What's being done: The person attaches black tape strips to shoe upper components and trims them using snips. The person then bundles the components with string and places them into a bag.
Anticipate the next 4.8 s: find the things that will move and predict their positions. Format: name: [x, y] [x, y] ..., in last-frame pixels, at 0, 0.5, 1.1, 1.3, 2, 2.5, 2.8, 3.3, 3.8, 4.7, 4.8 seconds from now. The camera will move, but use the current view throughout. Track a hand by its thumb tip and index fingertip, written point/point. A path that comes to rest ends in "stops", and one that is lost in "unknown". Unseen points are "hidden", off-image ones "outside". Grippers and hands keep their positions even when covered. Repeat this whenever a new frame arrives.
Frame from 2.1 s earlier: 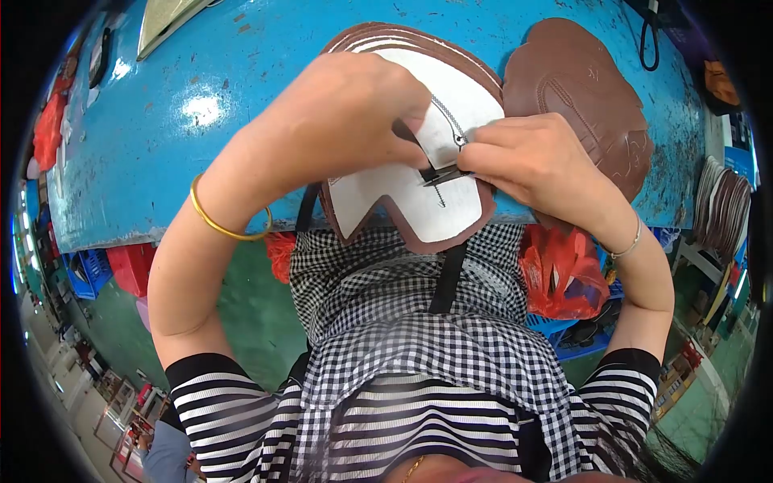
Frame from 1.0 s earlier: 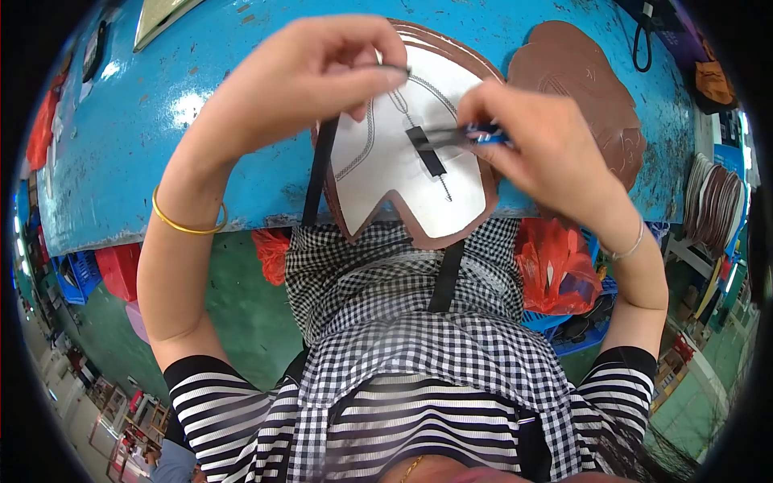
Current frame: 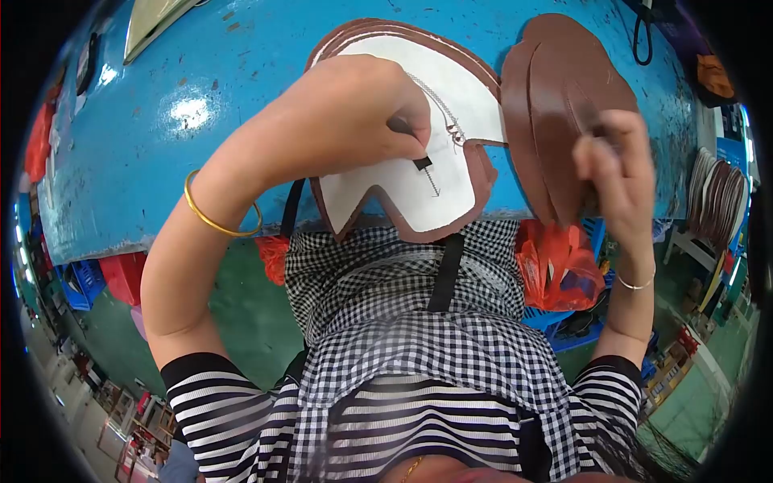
blue thread snips: [600, 133] [462, 170] [424, 115] [457, 139] [566, 73] [594, 130] [448, 149] [443, 115] [455, 94] [421, 107] [416, 110]
long black tape strip: [292, 205] [305, 192] [303, 193] [292, 170] [258, 207] [293, 200] [311, 184] [311, 183] [308, 176] [310, 189] [309, 186]
brown shoe upper with white lining: [429, 169] [429, 169] [429, 169] [429, 169] [528, 96] [570, 82] stops
left hand: [405, 145]/[403, 135] [389, 120]/[373, 105] [377, 115]/[374, 98] [348, 62]/[354, 54] [365, 99]/[358, 93] [406, 136]/[401, 125] [388, 115]/[374, 100] [379, 110]/[374, 98] [370, 115]/[362, 100] [360, 114]/[362, 97] [359, 109]/[362, 93]
right hand: [593, 141]/[589, 123] [484, 162]/[472, 155] [430, 131]/[450, 100] [452, 143]/[454, 121] [561, 82]/[527, 65] [577, 139]/[578, 119] [483, 148]/[466, 135] [452, 124]/[448, 96] [450, 109]/[462, 89] [410, 124]/[428, 101] [409, 124]/[423, 97]

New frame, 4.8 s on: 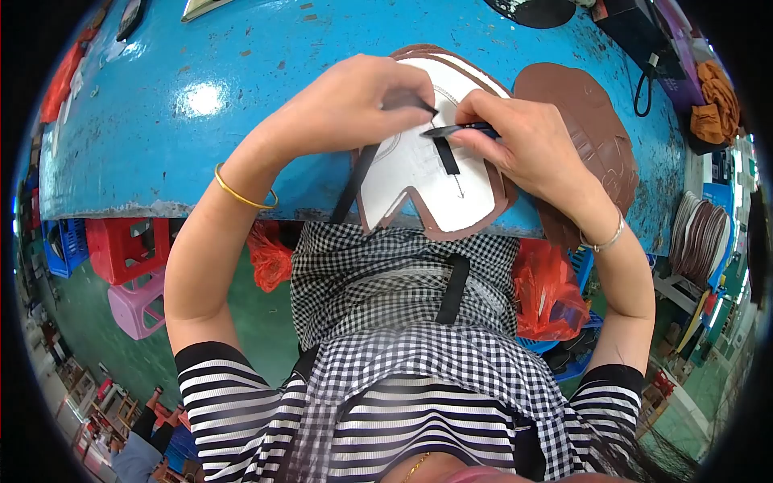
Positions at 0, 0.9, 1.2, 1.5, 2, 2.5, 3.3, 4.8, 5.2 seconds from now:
blue thread snips: [465, 129] [680, 140] [582, 156] [491, 173] [500, 130] [488, 125] [469, 161] [530, 165] [466, 175]
long black tape strip: [358, 179] [329, 183] [341, 187] [365, 176] [366, 176] [364, 173] [352, 147] [330, 191] [346, 180]
brown shoe upper with white lining: hidden [460, 159] [460, 159] [460, 159] [460, 159] [460, 159] [441, 138] [569, 123] [569, 123]
left hand: [419, 119]/[422, 106] [454, 145]/[444, 139] [455, 149]/[450, 139] [440, 123]/[431, 108] [439, 122]/[436, 110] [437, 120]/[432, 109] [389, 43]/[402, 45] [422, 151]/[417, 141] [406, 129]/[394, 117]
right hand: [458, 140]/[472, 120] [668, 151]/[657, 134] [574, 154]/[569, 137] [512, 170]/[501, 159] [500, 140]/[507, 118] [482, 135]/[496, 115] [485, 166]/[484, 150] [518, 170]/[516, 156] [481, 173]/[471, 162]

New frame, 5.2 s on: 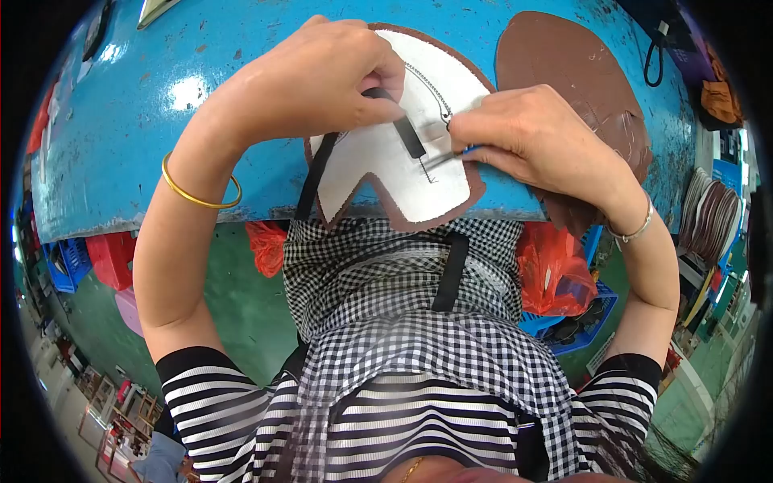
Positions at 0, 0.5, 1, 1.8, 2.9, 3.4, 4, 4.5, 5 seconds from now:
blue thread snips: [454, 155] [457, 96] [465, 127] [378, 162] [609, 230] [577, 214] [537, 43] [549, 54] [549, 54]
long black tape strip: [316, 171] [318, 174] [325, 163] [127, 152] hidden hidden hidden hidden hidden
stack of shoe uppers, white lining up: [405, 151] [405, 151] [405, 151] [389, 113] [620, 149] [609, 157] [436, 143] [467, 227] [439, 305]
right hand: [471, 150]/[458, 139] [452, 116]/[461, 88] [458, 147]/[468, 114] [404, 214]/[382, 140] [612, 232]/[634, 209] [586, 217]/[607, 201] [570, 88]/[572, 41] [564, 243]/[492, 179] [527, 286]/[485, 193]

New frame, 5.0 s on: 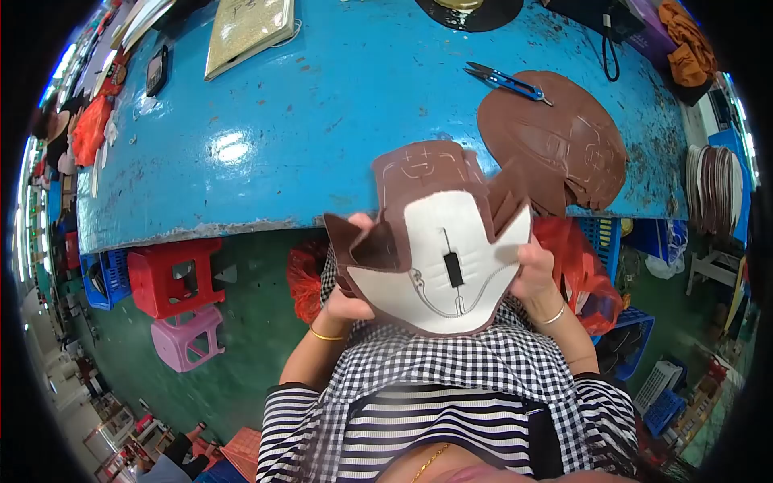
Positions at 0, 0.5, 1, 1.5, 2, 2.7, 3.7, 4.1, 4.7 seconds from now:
stack of shoe uppers, white lining up: [441, 260] [434, 259] [440, 251] [443, 263] [428, 244] [262, 145] stops
stack of shoe uppers, brown side up: [556, 139] [556, 139] [556, 139] [556, 139] [556, 139] [544, 144] [478, 168] [460, 172] [445, 231]
left hand: [370, 308]/[371, 204] [376, 315]/[383, 233] [353, 290]/[387, 235] [336, 287]/[369, 214] [399, 266]/[377, 212] [238, 154]/[228, 125] [494, 241]/[533, 117] [474, 160]/[477, 112] [376, 264]/[403, 214]
right hand: [517, 251]/[478, 195] [507, 225]/[486, 206] [504, 295]/[496, 204] [492, 283]/[483, 242] [472, 261]/[470, 210] [574, 73]/[571, 63] [520, 130]/[515, 98] [513, 124]/[522, 75] [546, 224]/[502, 185]

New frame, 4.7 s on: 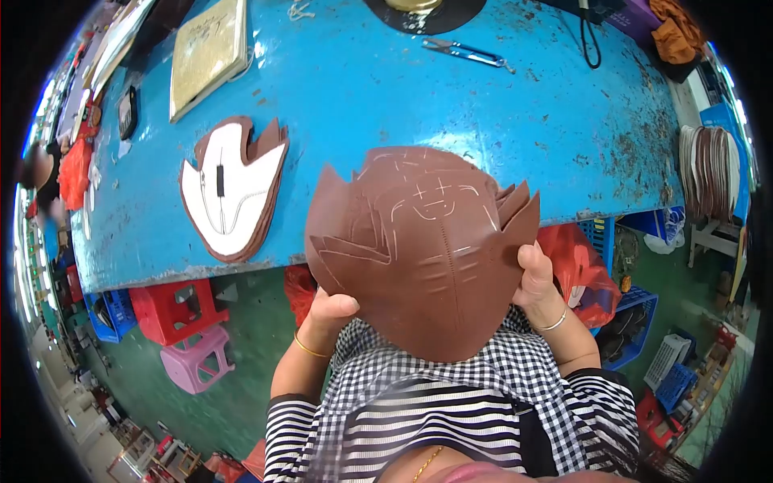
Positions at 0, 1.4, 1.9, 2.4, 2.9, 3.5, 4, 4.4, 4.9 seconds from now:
stack of shoe uppers, white lining up: [230, 187] [230, 187] [230, 187] [230, 187] [230, 187] [230, 187] [230, 187] [223, 201] [355, 298]
stack of shoe uppers, brown side up: [425, 248] [425, 241] [439, 187] [430, 187] [418, 262] [395, 176] [370, 170] stops
left hand: [347, 306]/[373, 246] [396, 283]/[396, 234] [402, 275]/[372, 205] [395, 279]/[373, 197] [347, 312]/[375, 219] [307, 212]/[251, 158] [174, 224]/[182, 207] [190, 241]/[191, 207] [292, 330]/[298, 240]
right hand: [519, 251]/[475, 203] [527, 209]/[519, 185] [486, 256]/[502, 199] [480, 260]/[487, 192] [525, 229]/[503, 214] [447, 134]/[451, 104] [296, 269]/[259, 231] [290, 274]/[267, 218] [453, 311]/[398, 193]

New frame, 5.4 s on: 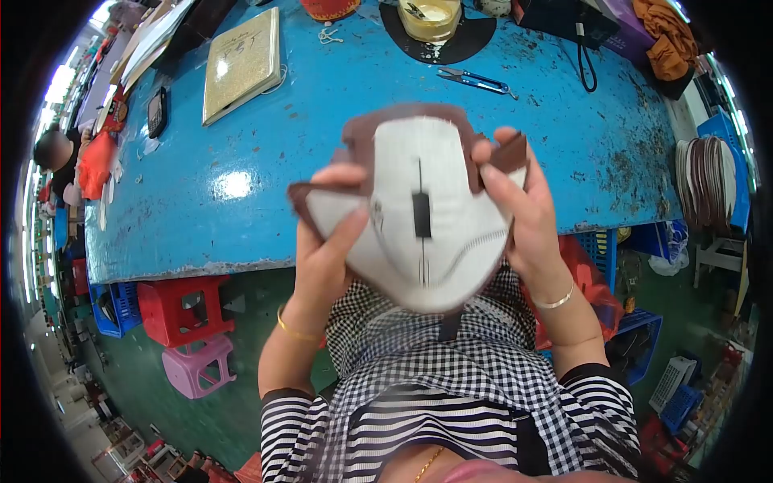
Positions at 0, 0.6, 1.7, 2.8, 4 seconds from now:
stack of shoe uppers, white lining up: [422, 211] hidden [410, 178] stops
white string: [329, 35] [329, 35] [404, 195] [415, 237] [367, 251]
left hand: [363, 212]/[353, 172] [323, 115]/[322, 99] [405, 178]/[408, 165] [413, 264]/[414, 246] [332, 150]/[327, 168]

